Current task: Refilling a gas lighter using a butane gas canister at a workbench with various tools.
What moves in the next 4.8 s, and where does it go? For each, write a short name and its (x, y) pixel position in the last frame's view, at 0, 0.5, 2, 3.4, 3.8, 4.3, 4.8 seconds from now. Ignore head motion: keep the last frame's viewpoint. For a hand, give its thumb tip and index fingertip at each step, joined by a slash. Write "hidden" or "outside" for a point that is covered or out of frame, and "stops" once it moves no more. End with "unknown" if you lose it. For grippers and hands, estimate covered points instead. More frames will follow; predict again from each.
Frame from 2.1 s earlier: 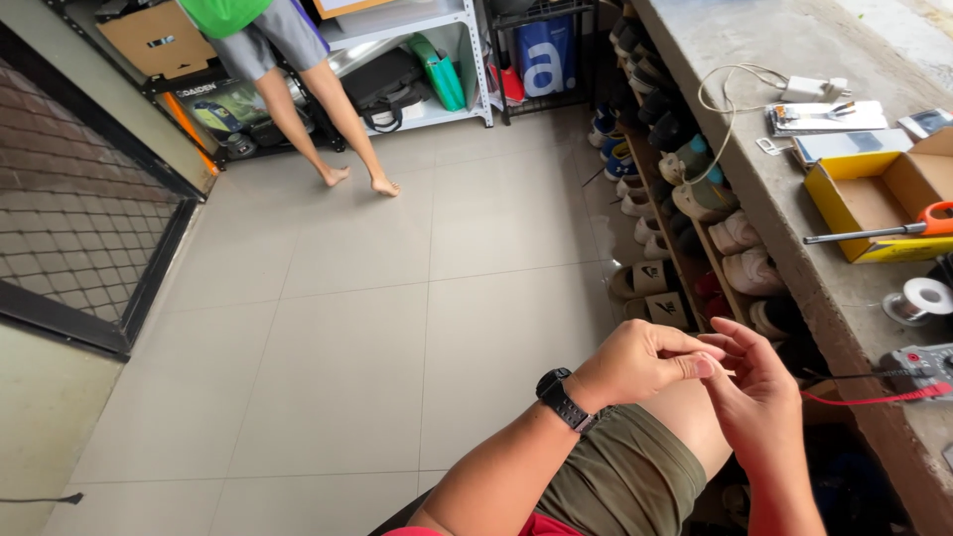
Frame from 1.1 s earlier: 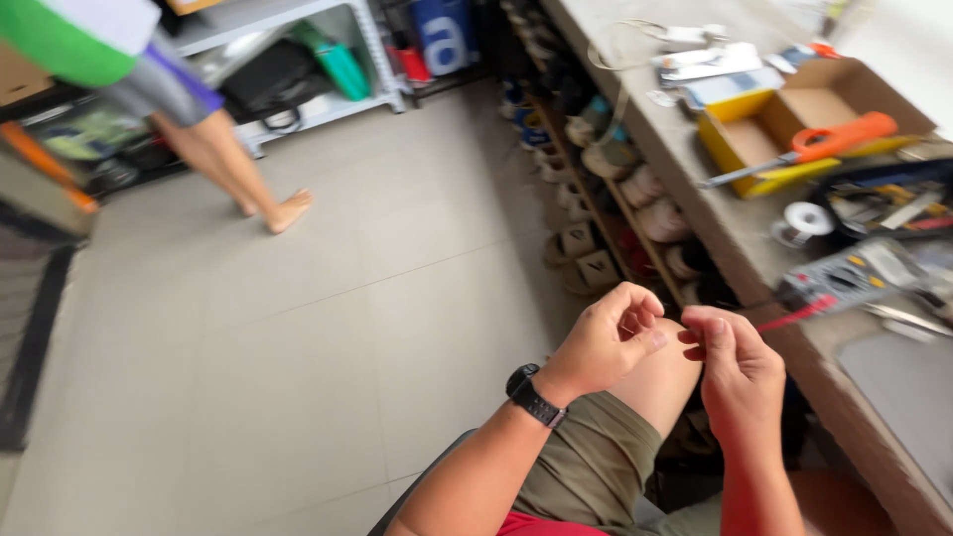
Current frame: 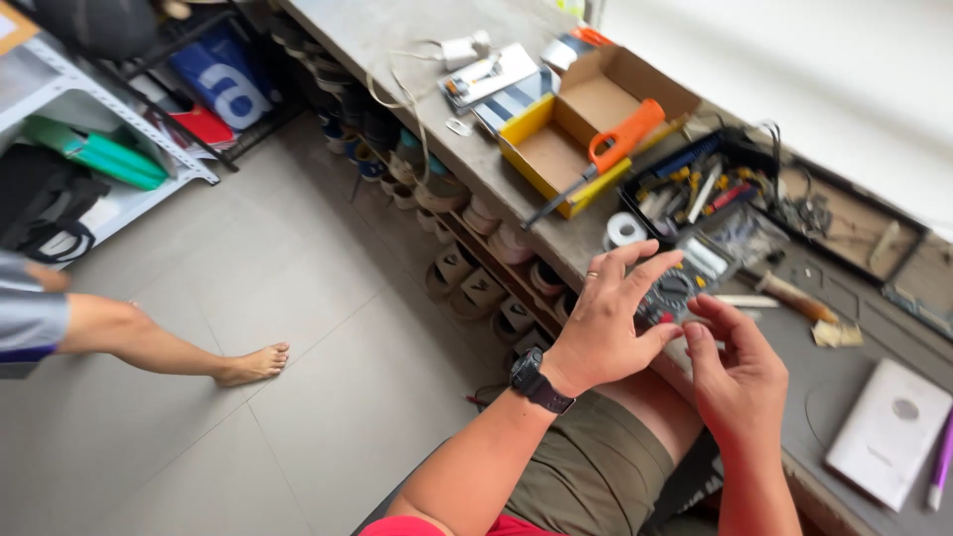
butane gas canister: hidden (126, 88) (814, 378) (805, 373) (779, 362) (924, 400) (918, 388)
red canister cap: hidden (196, 138) (897, 304) (875, 312) (808, 257) (785, 352) (779, 355)
left hand: (675, 330)/(680, 250) (634, 269)/(646, 255) (776, 369)/(802, 334) (909, 350)/(898, 291) (829, 219)/(825, 227) (800, 391)/(778, 318) (765, 385)/(784, 325)
right hand: (697, 325)/(704, 300) (678, 287)/(665, 265) (806, 375)/(820, 333) (756, 381)/(833, 339) (725, 374)/(787, 334) (807, 375)/(891, 373) (804, 369)/(877, 374)

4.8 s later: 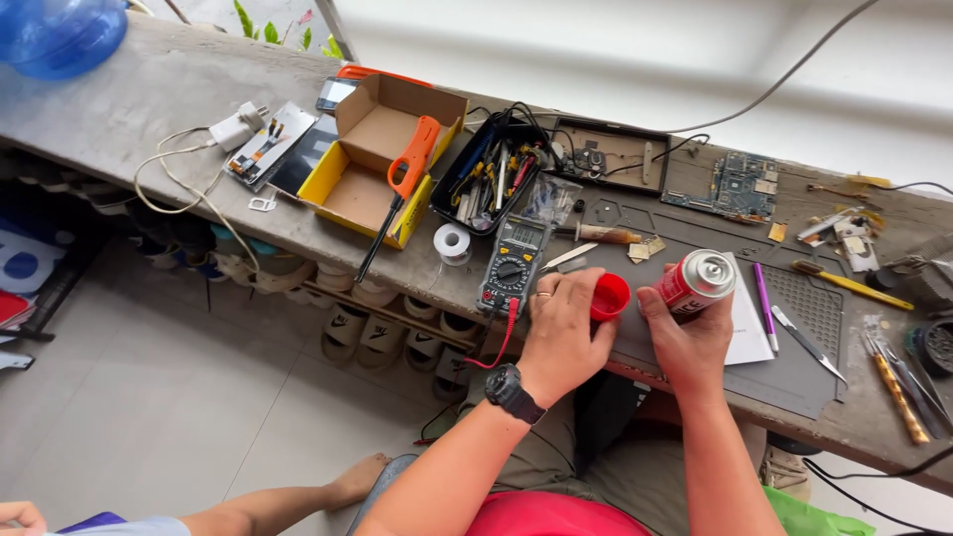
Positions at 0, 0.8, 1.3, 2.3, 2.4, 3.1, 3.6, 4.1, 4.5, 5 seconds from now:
orange gas lighter: (410, 167) (409, 138) (541, 197) (591, 210) (580, 217) (520, 283) (505, 285) (504, 282) (477, 238) (436, 255)
butane gas canister: (695, 283) (689, 282) (682, 172) (779, 166) (766, 176) (699, 189) (677, 194) (675, 187) (636, 162) (554, 161)
left hand: (613, 323)/(601, 269) (416, 176)/(392, 140) (563, 232)/(546, 193) (603, 237)/(607, 201) (595, 246)/(599, 209) (528, 263)/(574, 244) (496, 248)/(555, 271) (495, 258)/(555, 275) (494, 254)/(488, 224) (460, 267)/(458, 242)
right hand: (634, 295)/(682, 274) (637, 296)/(692, 272) (641, 217)/(694, 145) (877, 164)/(845, 128) (864, 157)/(806, 135) (740, 182)/(758, 173) (711, 190)/(727, 176) (708, 189)/(724, 172) (647, 163)/(684, 144) (549, 171)/(613, 115)

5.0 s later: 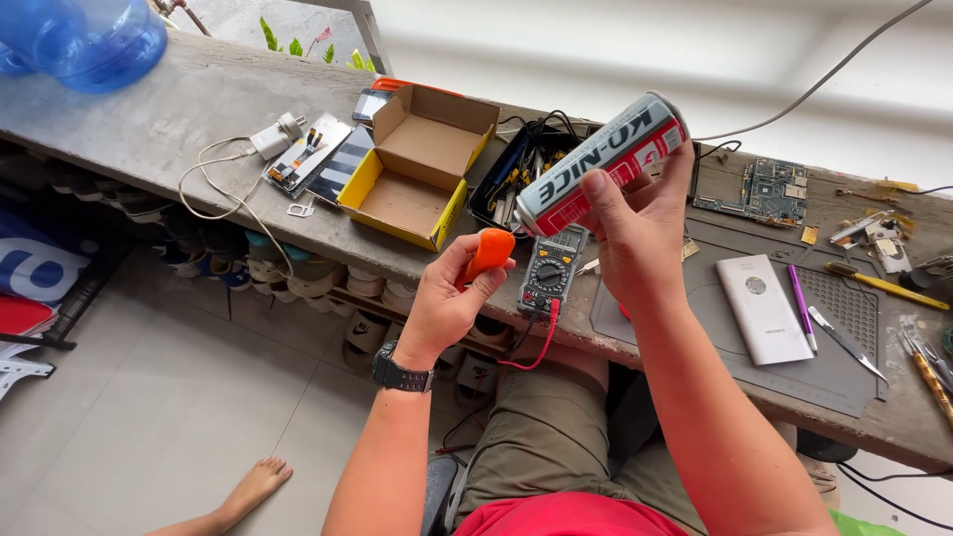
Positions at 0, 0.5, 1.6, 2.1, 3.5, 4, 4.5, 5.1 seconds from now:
orange gas lighter: (485, 256) (489, 256) (506, 253) (503, 248) (500, 250) (478, 250) (459, 258) (450, 263)
butane gas canister: (602, 165) (601, 167) (610, 143) (601, 132) (583, 118) (551, 111) (510, 121) (488, 130)
left hand: (507, 268)/(504, 244) (509, 268)/(506, 246) (521, 271)/(519, 246) (520, 267)/(518, 240) (516, 265)/(514, 237) (493, 264)/(494, 235) (473, 275)/(474, 247) (457, 274)/(465, 257)
right hand: (598, 174)/(659, 122) (598, 178)/(657, 125) (580, 178)/(686, 51) (565, 181)/(675, 32) (552, 151)/(674, 21) (515, 153)/(634, 21) (481, 167)/(573, 15) (469, 175)/(545, 21)

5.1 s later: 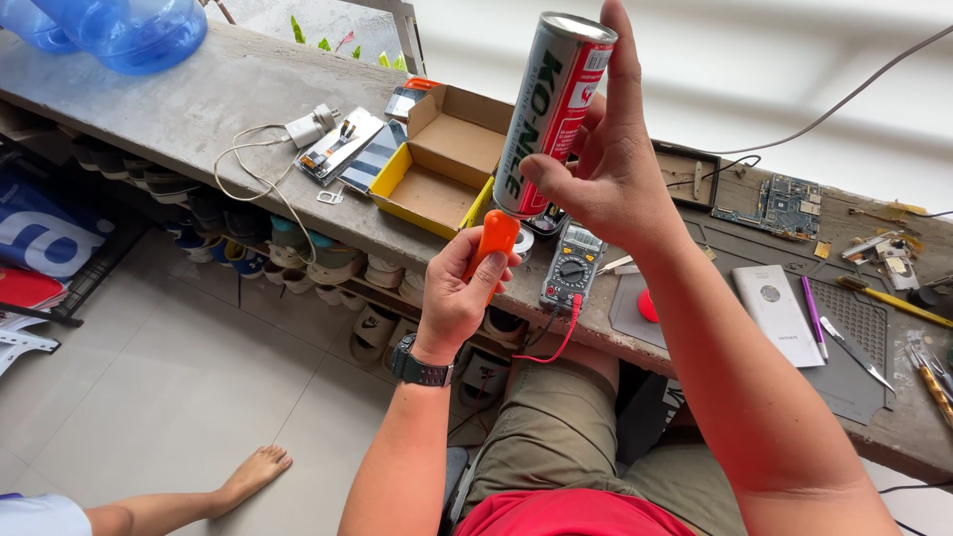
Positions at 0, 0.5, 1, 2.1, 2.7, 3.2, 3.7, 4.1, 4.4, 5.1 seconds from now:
orange gas lighter: (494, 244) (491, 245) (485, 227) (492, 223) (498, 220) (497, 227) (483, 215) (490, 216) (503, 220) (519, 225)
butane gas canister: (552, 115) (540, 102) (536, 91) (535, 89) (582, 93) (622, 189) (662, 203) (673, 257) (644, 272) (622, 266)
left hand: (502, 255)/(508, 240) (484, 242)/(497, 235) (483, 233)/(494, 222) (492, 228)/(501, 215) (499, 221)/(507, 213) (490, 222)/(504, 210) (503, 235)/(494, 204) (510, 240)/(502, 211) (519, 245)/(509, 214) (535, 248)/(526, 216)
right hand: (529, 156)/(617, 15) (516, 142)/(593, 11) (506, 131)/outside (511, 133)/outside (556, 111)/(635, 46) (666, 176)/(618, 194) (688, 198)/(651, 208) (699, 248)/(668, 254) (668, 264)/(638, 269) (658, 265)/(630, 262)

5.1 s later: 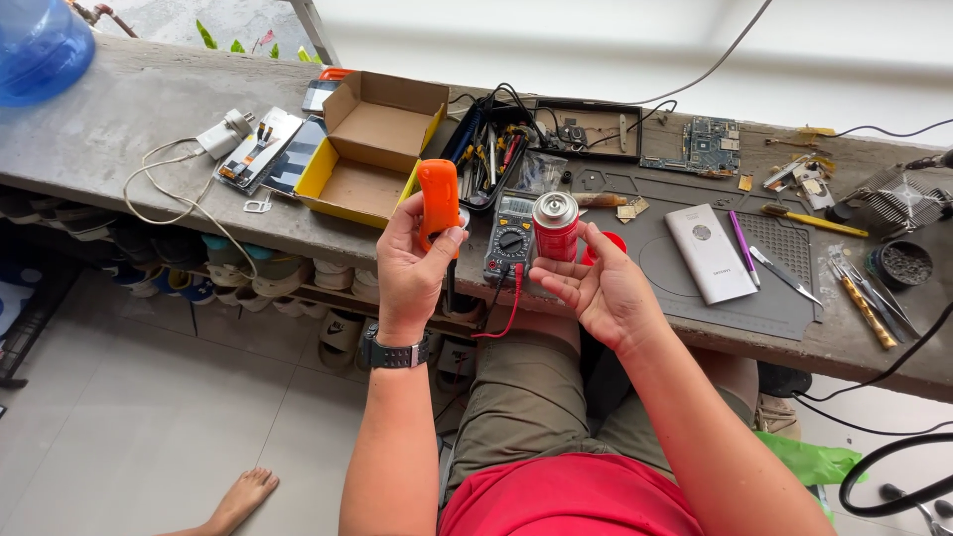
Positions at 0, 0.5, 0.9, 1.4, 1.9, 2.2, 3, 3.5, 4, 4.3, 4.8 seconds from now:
orange gas lighter: (439, 205) (445, 210) (404, 207) (391, 236) (375, 229) (333, 241) (387, 245) (418, 230) (437, 220) (403, 215) (283, 151)
butane gas canister: (555, 231) (556, 234) (558, 229) (554, 233) (554, 233) (554, 233) (547, 243) (552, 232) (554, 227) (556, 227) (523, 201)
red canister cap: (608, 247) (608, 247) (608, 247) (608, 247) (607, 246) (597, 226) (529, 189) (547, 151) (558, 146) (550, 163) (482, 135)
left hand: (459, 227)/(444, 195) (468, 226)/(454, 202) (428, 222)/(413, 199) (419, 253)/(397, 223) (408, 248)/(388, 224) (368, 257)/(344, 237) (417, 263)/(395, 237) (446, 251)/(427, 223) (463, 240)/(446, 215) (434, 237)/(421, 219) (349, 289)/(342, 264)
right hand: (588, 224)/(563, 226) (546, 261)/(566, 228) (545, 257)/(571, 228) (616, 245)/(617, 217) (602, 277)/(608, 225) (604, 249)/(624, 182) (530, 242)/(557, 168) (543, 222)/(554, 168) (542, 225)/(554, 172) (541, 236)/(582, 169) (497, 239)/(515, 191)

